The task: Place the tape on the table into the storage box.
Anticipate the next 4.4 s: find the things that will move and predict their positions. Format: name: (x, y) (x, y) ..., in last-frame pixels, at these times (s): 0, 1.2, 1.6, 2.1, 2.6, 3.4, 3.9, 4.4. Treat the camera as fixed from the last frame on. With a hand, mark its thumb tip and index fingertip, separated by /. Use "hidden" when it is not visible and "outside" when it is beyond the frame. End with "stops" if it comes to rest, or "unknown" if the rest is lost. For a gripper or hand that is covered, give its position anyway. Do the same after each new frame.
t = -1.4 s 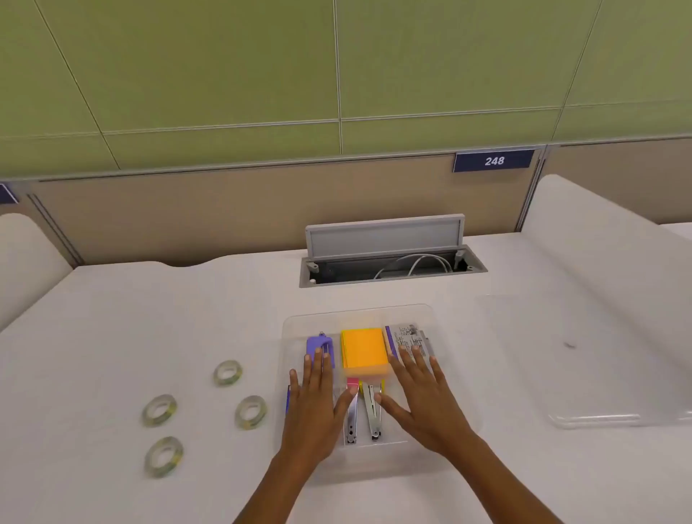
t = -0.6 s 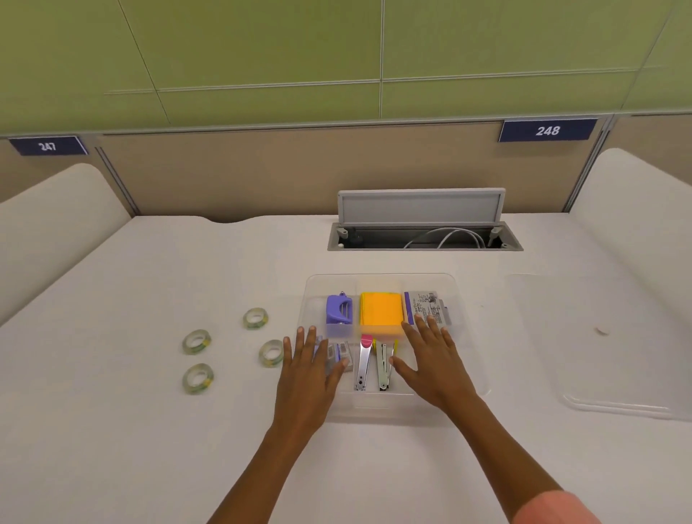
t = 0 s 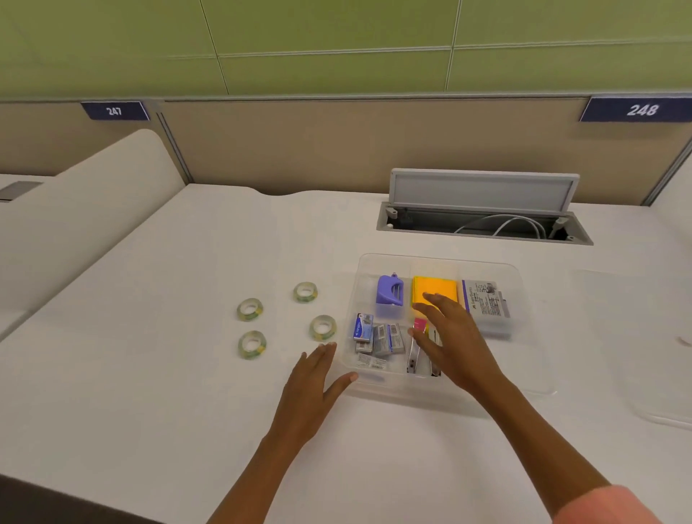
clear tape roll: (323, 326) (318, 314) (397, 306) (496, 338) (480, 343) stops
left hand: (350, 372)/(331, 338) (306, 332)/(298, 311) (336, 340)/(325, 315) (338, 356)/(327, 320) (340, 357)/(327, 320) (328, 339)/(313, 319) stops
right hand: (413, 332)/(414, 304) (312, 323)/(315, 294) (389, 317)/(397, 290) (486, 346)/(495, 322) (479, 352)/(484, 338) (372, 296)/(373, 281) (314, 300)/(310, 288) (311, 300)/(315, 293)

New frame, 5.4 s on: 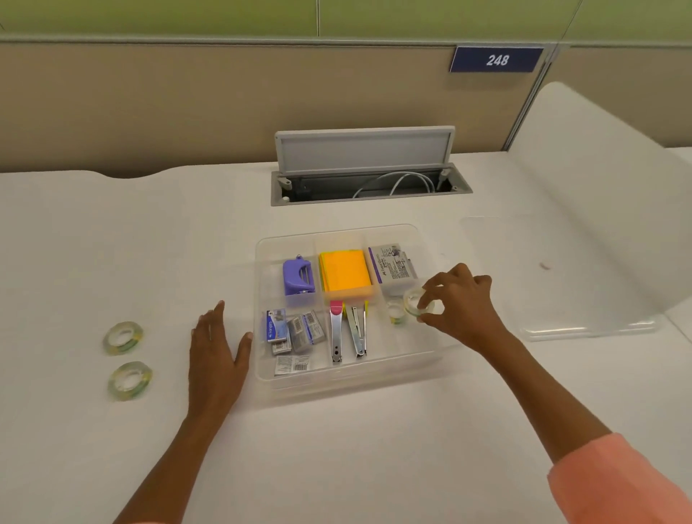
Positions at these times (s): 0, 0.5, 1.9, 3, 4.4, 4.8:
clear tape roll: (130, 380) (130, 380) (130, 380) (132, 372) (428, 333) (425, 338)
left hand: (245, 337)/(220, 306) (251, 341)/(233, 310) (229, 370)/(216, 343) (233, 394)/(216, 375) (239, 359)/(218, 341) (237, 360)/(217, 341)
right hand: (418, 319)/(421, 308) (419, 316)/(422, 307) (238, 323)/(236, 319) (141, 371)/(134, 364) (436, 343)/(431, 332) (434, 332)/(421, 329)

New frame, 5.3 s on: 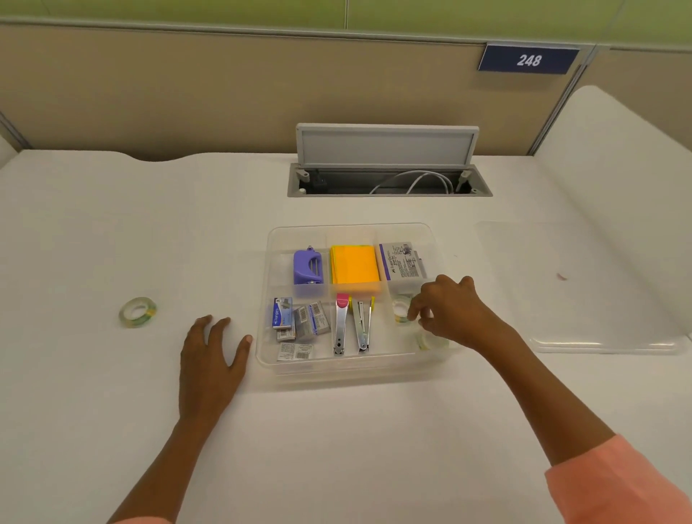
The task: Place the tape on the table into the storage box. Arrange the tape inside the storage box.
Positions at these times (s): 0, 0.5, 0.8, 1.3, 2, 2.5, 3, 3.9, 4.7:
clear tape roll: (137, 311) (137, 311) (137, 311) (138, 311) (178, 316) (350, 266) (416, 324) (411, 338) (405, 343)
left hand: (244, 343)/(225, 323) (235, 344)/(221, 322) (168, 351)/(159, 338) (122, 350)/(98, 335) (125, 351)/(102, 335) (228, 283)/(221, 268) (340, 289)/(335, 268) (416, 310)/(422, 308) (412, 322)/(406, 315)
right hand: (419, 313)/(405, 310) (290, 312)/(278, 305) (233, 308)/(226, 307) (158, 331)/(134, 302) (172, 332)/(173, 315) (345, 286)/(343, 246) (415, 343)/(410, 298) (437, 323)/(423, 313) (441, 326)/(434, 316)

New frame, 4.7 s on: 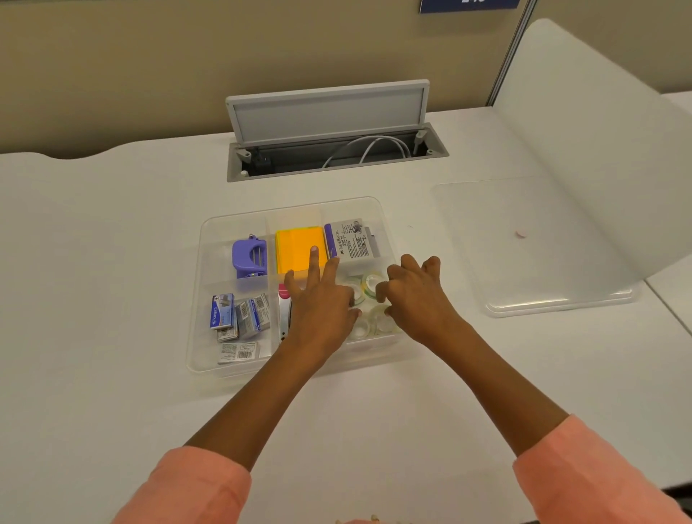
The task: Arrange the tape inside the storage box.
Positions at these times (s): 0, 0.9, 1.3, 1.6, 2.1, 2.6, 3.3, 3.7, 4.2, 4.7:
clear tape roll: (384, 319) (384, 319) (384, 319) (384, 319) (384, 319) (382, 323) (381, 325) (381, 327) stops
left hand: (360, 305)/(355, 297) (351, 306)/(353, 300) (352, 296)/(346, 281) (352, 294)/(342, 281) (355, 295)/(344, 280) (380, 321)/(368, 290) (365, 326)/(356, 301) (352, 317)/(343, 300) (348, 321)/(348, 306) (369, 332)/(358, 299)
right hand: (392, 305)/(384, 295) (383, 300)/(382, 283) (372, 298)/(382, 293) (374, 300)/(383, 293) (381, 304)/(380, 295) (374, 315)/(362, 301) (381, 315)/(378, 305) (385, 319)/(385, 307) (382, 328)/(389, 315) (375, 328)/(367, 306)

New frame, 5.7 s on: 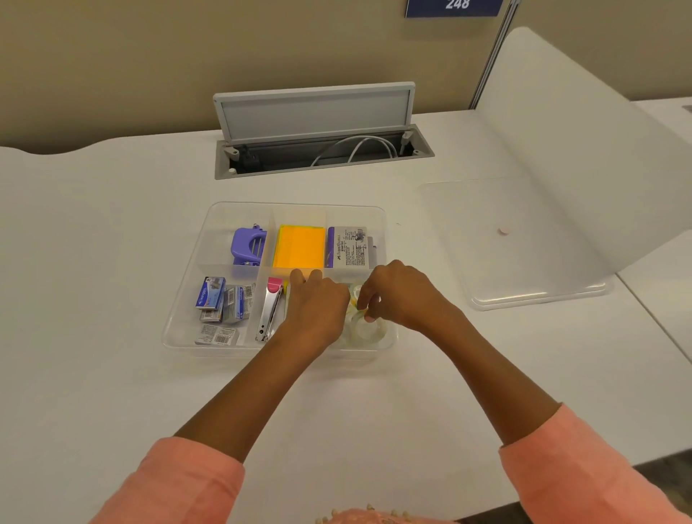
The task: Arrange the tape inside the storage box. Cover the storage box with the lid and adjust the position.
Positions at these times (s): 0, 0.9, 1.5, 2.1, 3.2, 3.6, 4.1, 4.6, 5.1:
clear tape roll: hidden (343, 301) (344, 300) (345, 292) (338, 287) stops
clear tape roll: (359, 296) (359, 295) (361, 298) (364, 289) (362, 280) stops
clear plastic lid: (508, 240) (508, 240) (508, 240) (508, 240) (508, 240) (514, 242) (436, 234) (413, 164) (302, 124)
left hand: (338, 313)/(336, 296) (339, 315)/(336, 301) (346, 302)/(339, 287) (346, 293)/(334, 278) (340, 275)/(337, 271) (323, 268)/(321, 269) (326, 265)/(325, 267) (321, 248)/(321, 250) (199, 175)/(128, 137)
right hand: (366, 315)/(358, 300) (370, 313)/(365, 307) (355, 302)/(365, 285) (365, 295)/(369, 279) (446, 280)/(462, 268) (477, 299)/(475, 295) (461, 294)/(452, 265) (492, 221)/(473, 201) (400, 126)/(444, 123)

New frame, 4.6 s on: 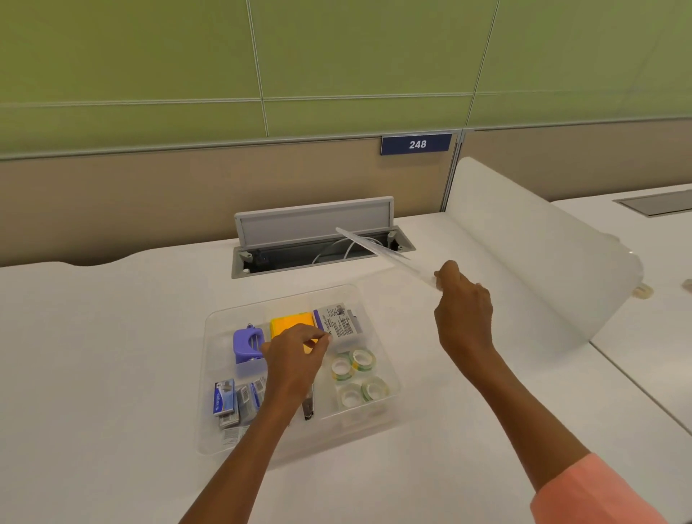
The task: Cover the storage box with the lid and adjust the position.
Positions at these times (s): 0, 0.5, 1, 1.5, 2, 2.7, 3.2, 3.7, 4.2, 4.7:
clear plastic lid: (395, 260) (310, 238) (299, 271) (282, 320) (295, 352) (298, 356) (296, 357) (293, 348) (290, 350) (296, 361)
left hand: (326, 331)/(326, 333) (234, 278)/(186, 255) (176, 304)/(189, 297) (191, 361)/(197, 360) (198, 383)/(196, 387) (207, 404)/(204, 401) (206, 426)/(207, 421) (205, 422)/(198, 411) (205, 430)/(211, 425) (193, 423)/(202, 431)
right hand: (460, 300)/(442, 286) (380, 239)/(408, 237) (376, 208)/(380, 198) (360, 305)/(362, 308) (374, 336)/(379, 338) (383, 350)/(389, 351) (394, 370)/(397, 378) (388, 365)/(385, 370) (385, 375)/(383, 376) (388, 359)/(391, 382)

